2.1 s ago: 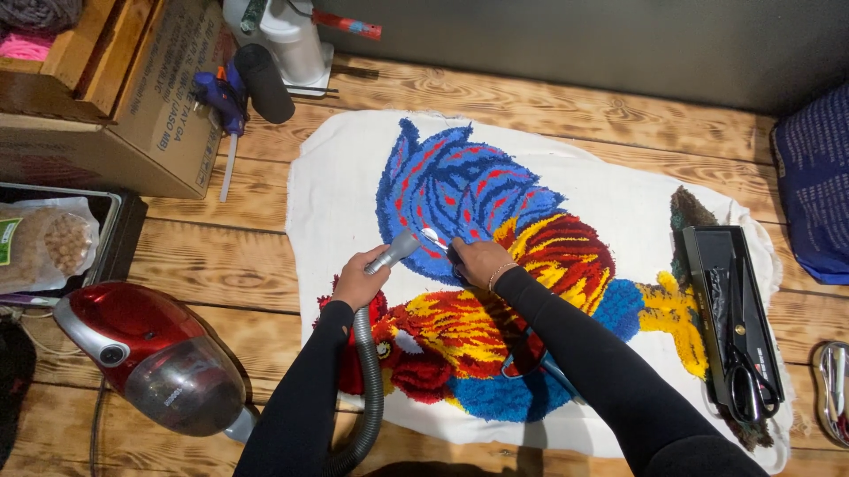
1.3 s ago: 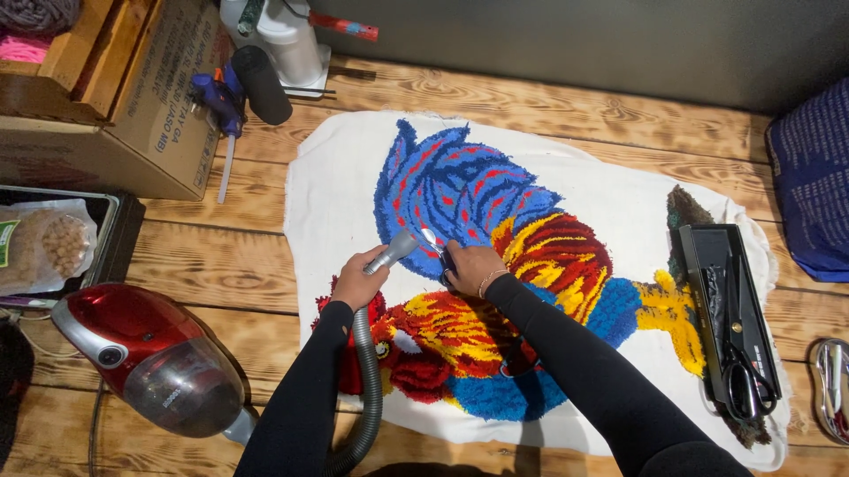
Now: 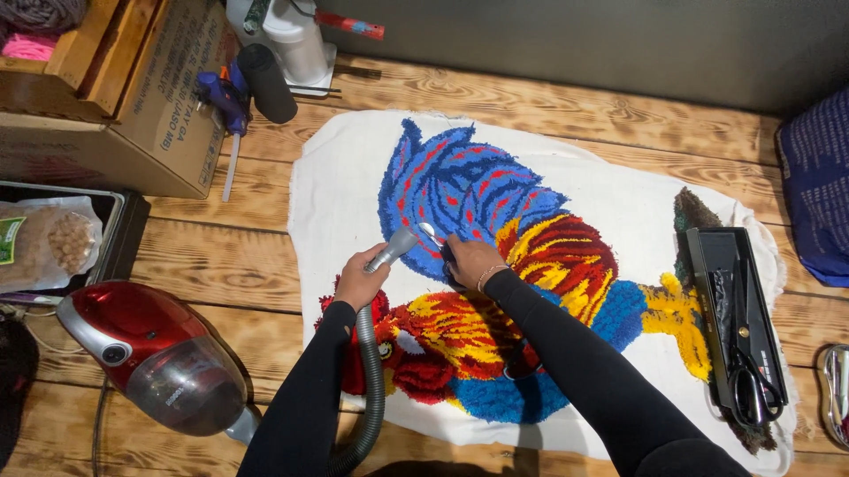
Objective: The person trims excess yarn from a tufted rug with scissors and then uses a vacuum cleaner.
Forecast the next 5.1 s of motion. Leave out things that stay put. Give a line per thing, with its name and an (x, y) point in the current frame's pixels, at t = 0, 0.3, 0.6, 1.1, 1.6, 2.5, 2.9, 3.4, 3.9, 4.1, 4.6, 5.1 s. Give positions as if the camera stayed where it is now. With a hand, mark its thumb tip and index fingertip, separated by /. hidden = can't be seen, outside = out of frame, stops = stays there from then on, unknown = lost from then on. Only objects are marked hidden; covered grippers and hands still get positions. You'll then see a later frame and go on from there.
grey vacuum hose with nozzle: (390, 253) (391, 253) (391, 252) (391, 252) (389, 251) (401, 250) (419, 257) (460, 270) (474, 286) (478, 290) (483, 288) (481, 272)
small silver duckbill scissors: (438, 242) (437, 240) (437, 239) (436, 237) (434, 240) (440, 244) (465, 254) (516, 286) (537, 295) (540, 293) (561, 283) (547, 288)
left hand: (387, 267)/(385, 246) (388, 267)/(386, 246) (386, 266)/(385, 245) (387, 266)/(384, 244) (386, 265)/(385, 244) (395, 266)/(398, 242) (414, 273)/(420, 246) (443, 292)/(457, 259) (454, 314)/(471, 274) (456, 318)/(477, 273) (492, 299)/(488, 294) (513, 281)/(505, 269)
right hand: (450, 265)/(453, 243) (449, 262)/(454, 243) (450, 261)/(452, 241) (450, 261)/(451, 240) (448, 261)/(451, 242) (458, 251)/(456, 243) (490, 263)/(488, 253) (526, 311)/(534, 297) (553, 323)/(565, 298) (568, 317)/(577, 292) (597, 307)/(600, 275) (579, 314)/(580, 276)

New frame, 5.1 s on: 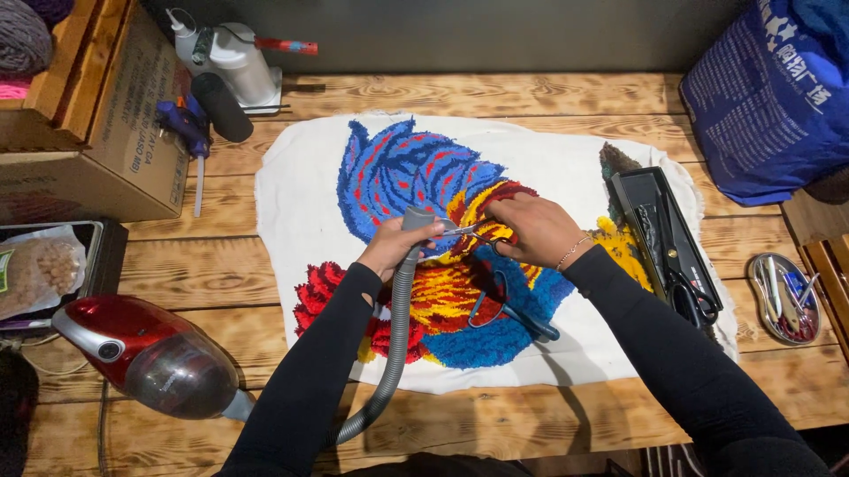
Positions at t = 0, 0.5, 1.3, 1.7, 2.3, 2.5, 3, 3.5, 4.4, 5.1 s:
grey vacuum hose with nozzle: (415, 229) (400, 227) (402, 229) (409, 227) (421, 238) (426, 241) (426, 233) (427, 227) (405, 247) (364, 264)
small silver duckbill scissors: (468, 231) (456, 233) (460, 232) (444, 244) (454, 239) (456, 242) (486, 250) (495, 262) (750, 285) (720, 218)
left hand: (440, 230)/(437, 225) (425, 227)/(421, 222) (431, 232)/(429, 222) (437, 224)/(433, 221) (449, 247)/(438, 246) (452, 253)/(448, 250) (450, 246)/(455, 230) (452, 228)/(451, 220) (415, 263)/(408, 241) (374, 274)/(364, 248)
right hand: (498, 248)/(493, 216) (485, 252)/(481, 218) (481, 255)/(490, 224) (445, 274)/(471, 234) (462, 272)/(473, 238) (470, 275)/(472, 235) (515, 257)/(469, 278) (511, 283)/(470, 294) (726, 305)/(743, 301) (615, 241)/(622, 231)

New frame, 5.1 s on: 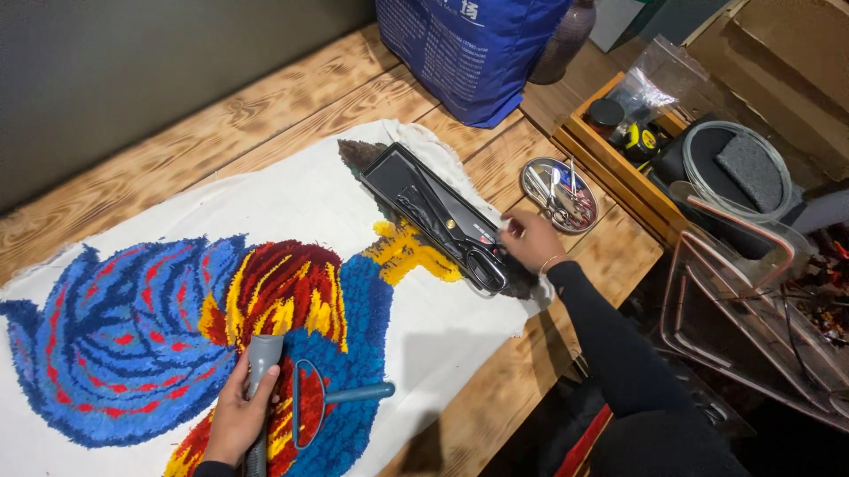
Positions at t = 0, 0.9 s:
large black tailor shears: (458, 233) (481, 250)
left hand: (274, 372)/(257, 345) (281, 374)/(273, 355)
right hand: (499, 233)/(502, 219) (501, 279)/(517, 262)

